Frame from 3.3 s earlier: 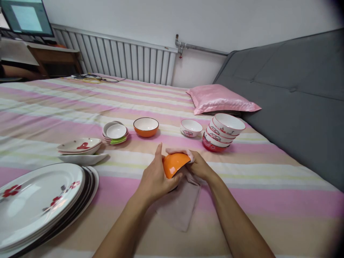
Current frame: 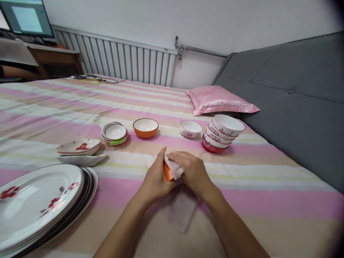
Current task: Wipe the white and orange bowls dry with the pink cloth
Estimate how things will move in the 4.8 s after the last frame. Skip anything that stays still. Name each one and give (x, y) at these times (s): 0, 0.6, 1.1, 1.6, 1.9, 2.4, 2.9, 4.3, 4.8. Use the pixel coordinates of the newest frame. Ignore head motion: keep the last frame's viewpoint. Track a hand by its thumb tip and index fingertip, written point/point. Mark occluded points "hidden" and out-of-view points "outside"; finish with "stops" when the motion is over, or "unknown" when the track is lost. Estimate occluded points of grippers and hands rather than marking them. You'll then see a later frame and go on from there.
orange bowl with white interior: (170, 172) (171, 169) (173, 169) (175, 165) (169, 169) (172, 165) (173, 164) (172, 171) (174, 168)
left hand: (181, 179)/(165, 147) (168, 176)/(160, 147) (169, 173)/(158, 148) (179, 176)/(167, 149) (163, 174)/(170, 162) (160, 172)/(162, 154) (160, 171)/(162, 155) (174, 181)/(165, 147) (174, 180)/(164, 148)
right hand: (174, 165)/(166, 160) (181, 163)/(170, 152) (184, 166)/(174, 163) (189, 157)/(181, 147) (178, 158)/(172, 152) (187, 162)/(177, 151) (187, 164)/(178, 160) (177, 166)/(169, 160) (180, 164)/(175, 152)

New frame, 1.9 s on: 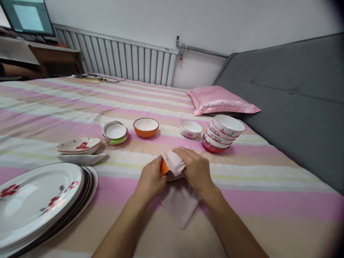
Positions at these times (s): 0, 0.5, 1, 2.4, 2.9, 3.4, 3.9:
orange bowl with white interior: (169, 169) (173, 165) (173, 164) (172, 170) (174, 168) stops
left hand: (163, 174)/(170, 162) (160, 171)/(163, 153) (160, 171)/(163, 154) (174, 181)/(165, 146) (175, 180)/(165, 147) (175, 178)/(164, 148) (176, 177)/(164, 147)
right hand: (179, 158)/(173, 152) (188, 162)/(178, 151) (188, 164)/(178, 160) (178, 165)/(170, 159) (181, 164)/(176, 152) (184, 161)/(175, 151) (186, 163)/(178, 161)

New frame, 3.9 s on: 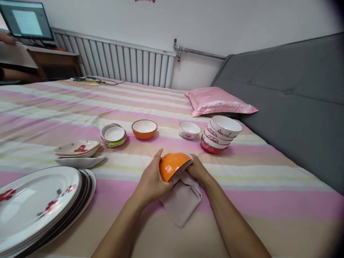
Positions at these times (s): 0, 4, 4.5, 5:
orange bowl with white interior: (175, 168) (174, 166) (175, 164) (184, 162)
right hand: (185, 164)/(176, 162) (189, 170)/(185, 168) (190, 170)/(186, 167) (193, 170)/(191, 162)

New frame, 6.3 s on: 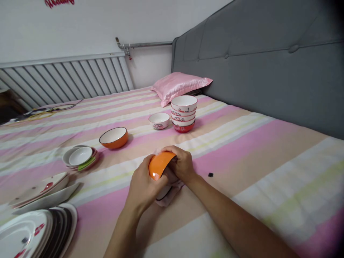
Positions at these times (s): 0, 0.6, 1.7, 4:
orange bowl with white interior: (163, 171) (157, 169) (143, 160) (141, 160)
pink cloth: (170, 193) (169, 183) (166, 182) (159, 181)
left hand: (162, 173)/(158, 157) (155, 166)/(153, 155) (133, 161)/(135, 157) (138, 161)/(136, 157)
right hand: (165, 156)/(161, 152) (167, 156)/(161, 153) (159, 161)/(159, 163) (147, 185)/(142, 174)

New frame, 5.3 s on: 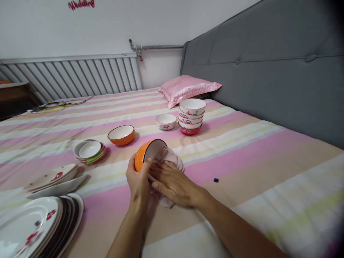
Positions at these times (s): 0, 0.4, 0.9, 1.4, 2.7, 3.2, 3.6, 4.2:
orange bowl with white interior: (150, 157) (156, 159) (160, 162) (155, 158) (153, 156) (152, 159) (151, 159) (159, 153)
pink cloth: (169, 166) (168, 179) (172, 179) (167, 172) (165, 172) (164, 180) stops
left hand: (150, 157)/(145, 152) (157, 159)/(150, 149) (160, 160)/(157, 150) (150, 158)/(148, 151) (147, 156)/(146, 151) (147, 155)/(149, 154) (144, 154)/(146, 155) (164, 158)/(155, 154)
right hand: (152, 186)/(144, 173) (154, 182)/(154, 155) (159, 182)/(149, 161) (157, 180)/(149, 188) (160, 180)/(147, 176) (163, 173)/(151, 172) (163, 171)/(153, 170) (164, 179)/(152, 179)

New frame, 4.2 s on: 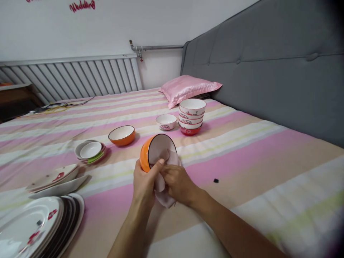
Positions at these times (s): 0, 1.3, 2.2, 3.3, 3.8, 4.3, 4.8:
orange bowl with white interior: (158, 153) (142, 157) (157, 162) (162, 163) (163, 166) (164, 173) (163, 171)
pink cloth: (166, 179) (170, 177) (173, 182) stops
left hand: (163, 159)/(154, 155) (133, 155)/(134, 154) (151, 159)/(150, 152) (160, 165)/(154, 150) (159, 171)/(157, 153) (161, 177)/(162, 158) (162, 174)/(160, 157)
right hand: (163, 180)/(151, 179) (174, 153)/(168, 151) (165, 164)/(165, 160) (168, 165)/(167, 158) (173, 162)/(168, 152) (174, 162)/(168, 152) (173, 159)/(169, 150)

